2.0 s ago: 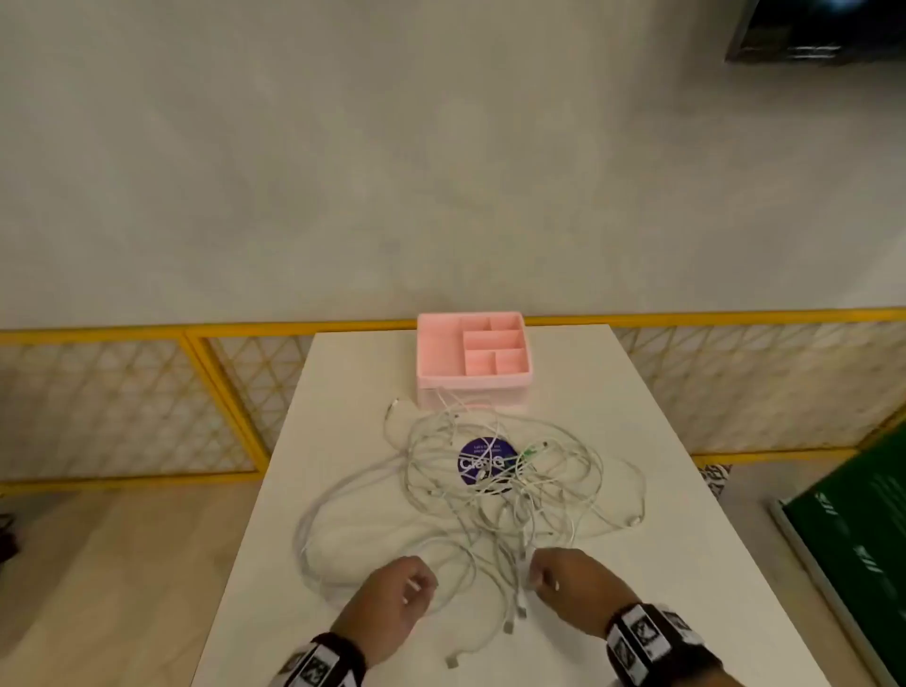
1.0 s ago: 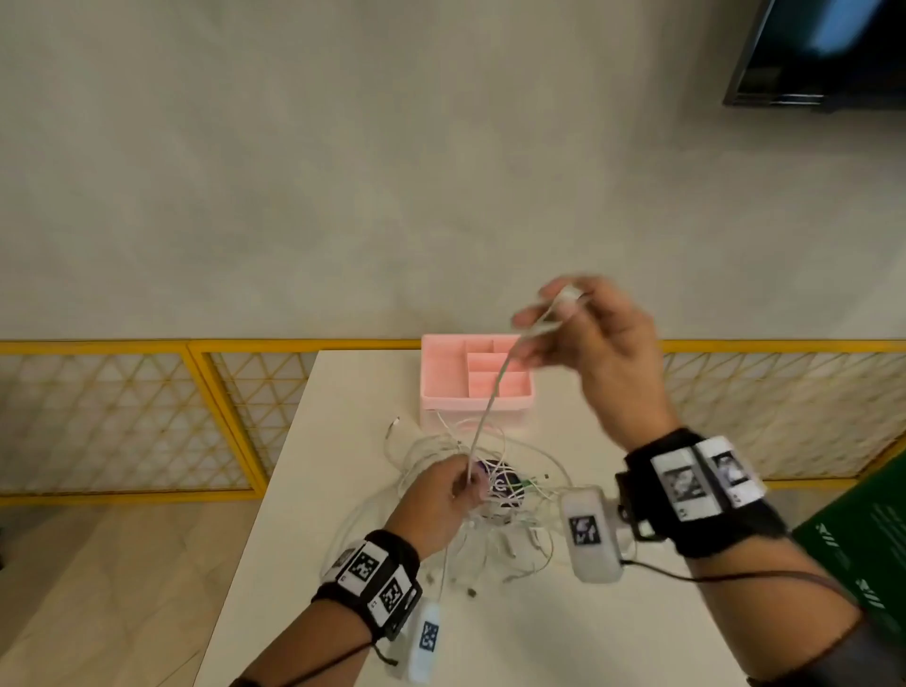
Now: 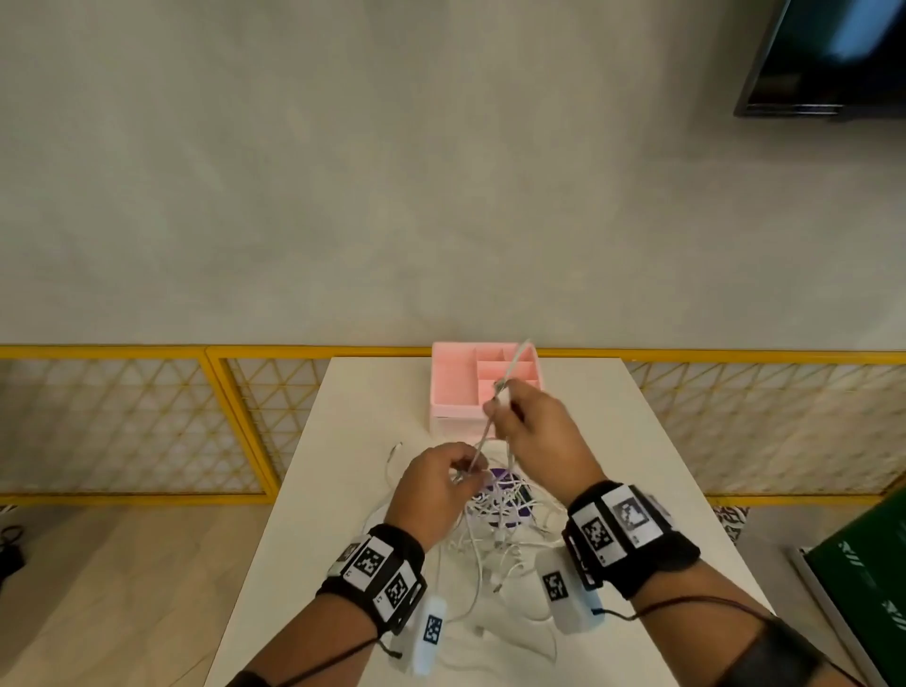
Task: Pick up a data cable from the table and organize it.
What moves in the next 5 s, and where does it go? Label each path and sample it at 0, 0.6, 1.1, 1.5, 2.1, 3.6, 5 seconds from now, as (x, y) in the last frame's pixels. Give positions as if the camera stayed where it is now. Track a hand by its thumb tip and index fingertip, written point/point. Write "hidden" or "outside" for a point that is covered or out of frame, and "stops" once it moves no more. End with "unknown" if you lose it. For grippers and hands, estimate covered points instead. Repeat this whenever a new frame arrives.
bunch of white data cables: (495, 521) (472, 559) (472, 559) (472, 559) (472, 559) (391, 537) (463, 527)
white cable with green tag: (495, 411) (613, 302) (478, 432) (421, 474) (514, 484) (359, 567) (400, 518)
left hand: (487, 473)/(485, 471) (433, 491)/(440, 483) (481, 436)/(497, 437) (308, 392)/(336, 414) (325, 443)/(333, 465) (361, 484)/(373, 500) (327, 426)/(330, 434)
right hand: (488, 402)/(492, 416) (586, 298)/(589, 318) (469, 443)/(472, 457) (522, 490)/(534, 511) (734, 469)/(706, 464) (466, 430)/(466, 428) (514, 530)/(514, 539)

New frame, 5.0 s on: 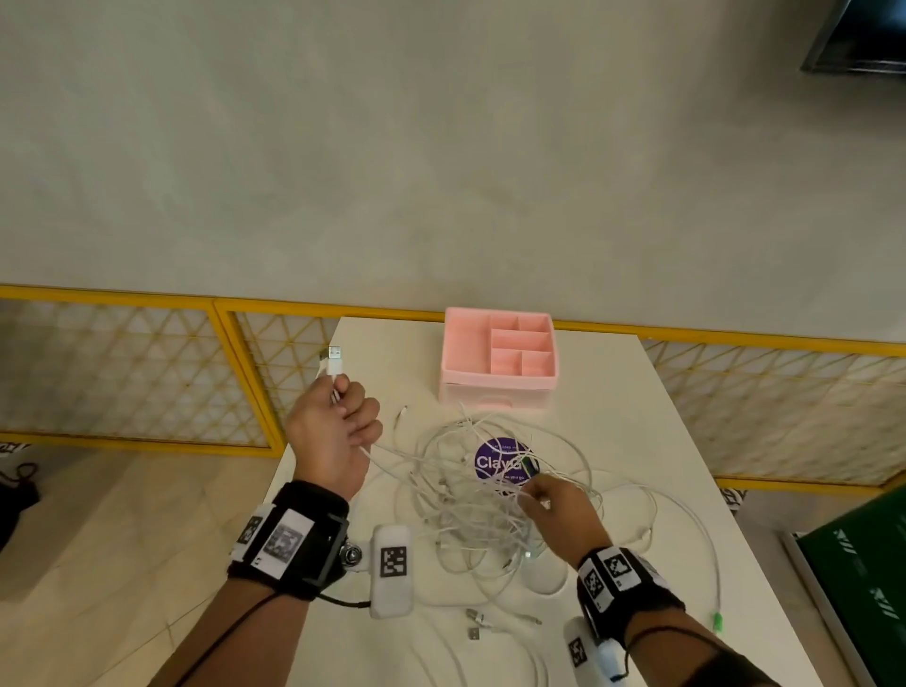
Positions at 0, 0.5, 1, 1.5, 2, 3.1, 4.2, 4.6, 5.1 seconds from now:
bunch of white data cables: (481, 496) (497, 484) (495, 506) (497, 503) (493, 482) (493, 490) (537, 468) (514, 494) (512, 500)
white cable with green tag: (411, 482) (403, 526) hidden hidden hidden hidden hidden hidden hidden
left hand: (338, 384)/(342, 392) (368, 420)/(372, 427) (454, 406)/(456, 434) (481, 409)/(481, 410) (425, 376)/(433, 397) (466, 423)/(473, 428) (432, 362)/(444, 389) (343, 384)/(356, 401) (370, 442)/(374, 463)
right hand: (522, 499)/(521, 508) (559, 334)/(557, 315) (472, 461)/(477, 444) (471, 440)/(471, 446) (515, 343)/(508, 352) (509, 371)/(503, 380) (447, 487)/(449, 503) (633, 482)/(644, 508) (799, 484)/(779, 476)

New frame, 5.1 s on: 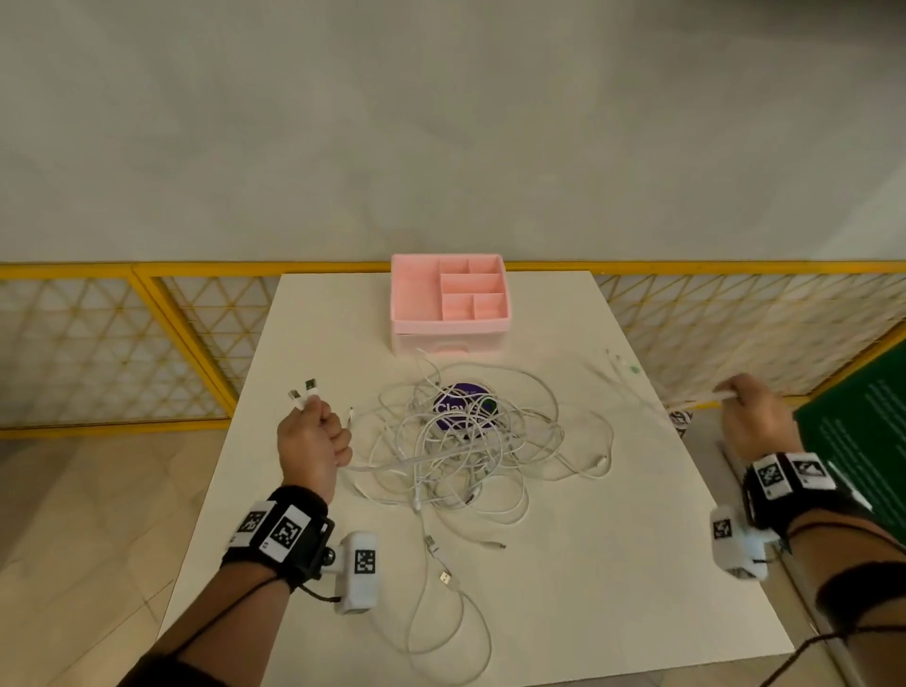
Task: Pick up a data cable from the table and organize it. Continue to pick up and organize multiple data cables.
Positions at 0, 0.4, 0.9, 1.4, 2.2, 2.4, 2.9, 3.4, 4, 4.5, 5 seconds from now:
bunch of white data cables: (456, 442) (448, 449) (452, 446) (455, 455) (446, 453) (441, 457) (428, 451) (447, 442) (438, 446) (440, 449) (447, 448)
left hand: (314, 400)/(319, 421) (329, 422)/(320, 441) (373, 422)/(383, 439) (321, 444)/(328, 461) (348, 471)/(349, 478) (345, 472)/(347, 483) (359, 432)/(373, 450) (393, 388)/(411, 398) (212, 352)/(228, 370) (419, 373)/(409, 381) (410, 342)/(407, 354)
right hand: (734, 398)/(717, 393) (678, 517)/(676, 502) (419, 503)/(425, 525) (644, 518)/(649, 522) (493, 500)/(485, 508) (433, 553)/(451, 540) (465, 398)/(469, 402) (397, 399)/(393, 399) (534, 430)/(544, 447) (446, 285)/(448, 326) (433, 401)/(435, 398)

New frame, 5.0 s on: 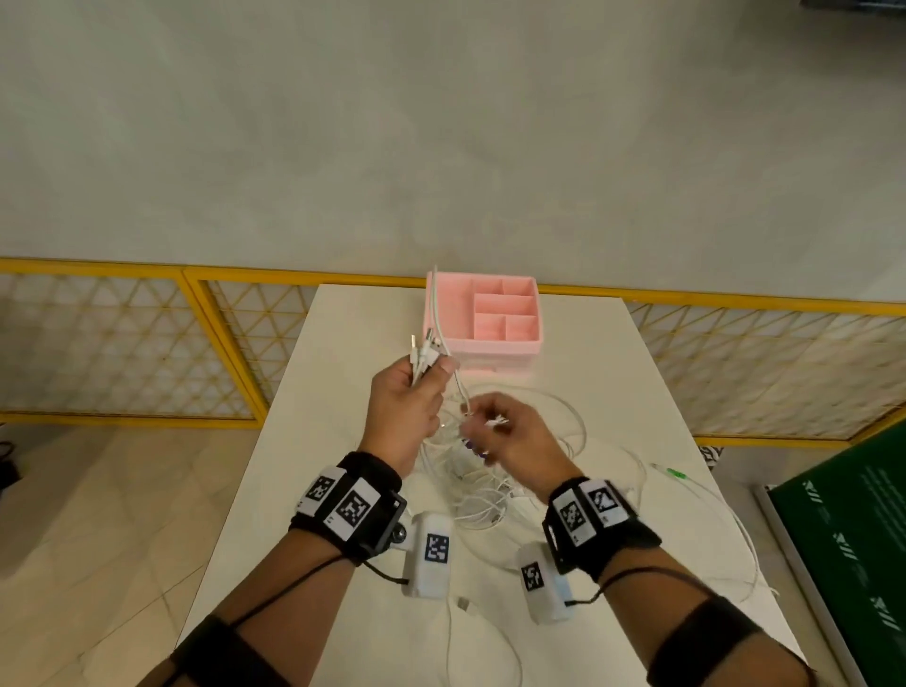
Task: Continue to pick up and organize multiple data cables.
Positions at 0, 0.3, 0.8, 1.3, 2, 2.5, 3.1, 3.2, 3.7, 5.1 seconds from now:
bunch of white data cables: (478, 467) (467, 459) (480, 467) (478, 467) (483, 470) (482, 476) (483, 476) (484, 477) (504, 474) (481, 484)
left hand: (450, 361)/(446, 372) (428, 330)/(432, 341) (478, 402)/(478, 393) (453, 382)/(451, 385) (451, 419)/(449, 419) (467, 410)/(466, 402) (403, 358)/(413, 385) (397, 330)/(409, 363) (417, 315)/(418, 361) (357, 388)/(357, 410)
right hand: (466, 420)/(468, 416) (483, 443)/(484, 454) (502, 279)/(492, 296) (462, 401)/(458, 404) (579, 209)/(568, 213) (477, 372)/(470, 384) (650, 356)/(640, 370) (690, 411)/(679, 424) (631, 424)/(648, 410) (700, 501)/(707, 526)

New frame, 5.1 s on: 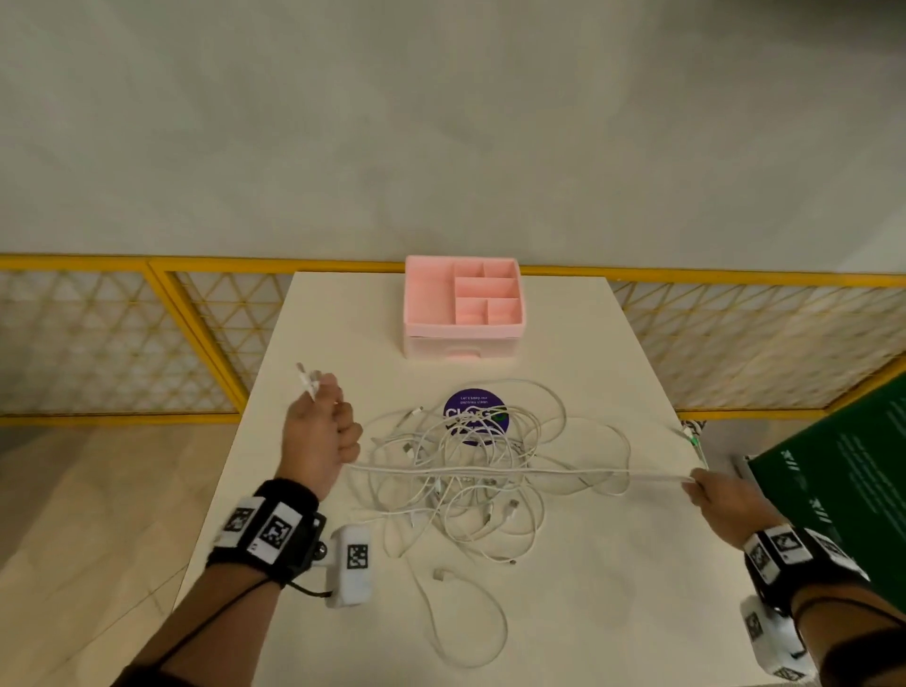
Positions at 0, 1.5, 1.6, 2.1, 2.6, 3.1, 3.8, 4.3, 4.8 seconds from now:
left hand: (330, 379)/(331, 402) (401, 419)/(423, 447) (408, 426)/(419, 453) (375, 421)/(372, 432) (400, 441)/(397, 455) (397, 430)/(392, 457) (404, 392)/(401, 409) (413, 388)/(422, 404) (379, 387)/(388, 391)
right hand: (683, 476)/(690, 500) (433, 490)/(428, 501) (433, 496)/(430, 502) (599, 490)/(624, 511) (532, 515)/(576, 527) (498, 512)/(512, 504) (489, 401)/(487, 408) (484, 353)/(482, 356) (432, 441)/(417, 420)

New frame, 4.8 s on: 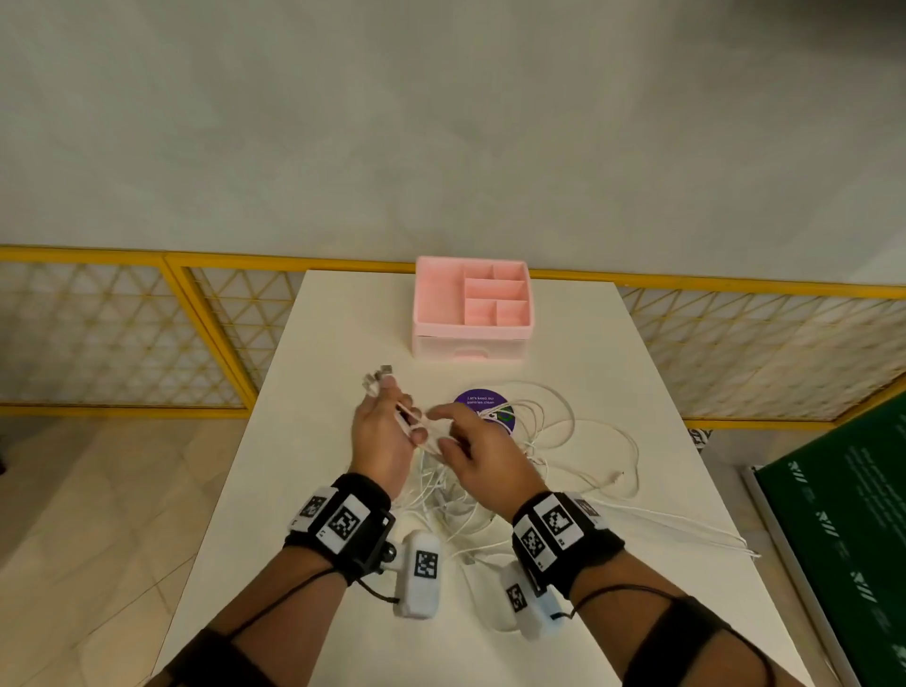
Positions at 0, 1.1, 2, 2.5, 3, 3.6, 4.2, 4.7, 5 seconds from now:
bunch of white data cables: (460, 475) (462, 470) (463, 471) (475, 468) (467, 472) (466, 473) (475, 475) (476, 471) (481, 446)
left hand: (391, 384)/(400, 388) (416, 361)/(432, 385) (385, 354)/(390, 358) (441, 361)/(445, 353) (452, 397)/(455, 402) (451, 401)/(447, 413) (430, 412)/(424, 430) (477, 388)/(475, 391) (454, 334)/(445, 345)
right hand: (442, 439)/(427, 418) (461, 390)/(431, 397) (522, 352)/(520, 368) (492, 265)/(469, 291) (533, 258)/(513, 277) (467, 378)/(466, 387) (592, 184)/(583, 193) (550, 179)/(538, 185) (486, 352)/(483, 341)

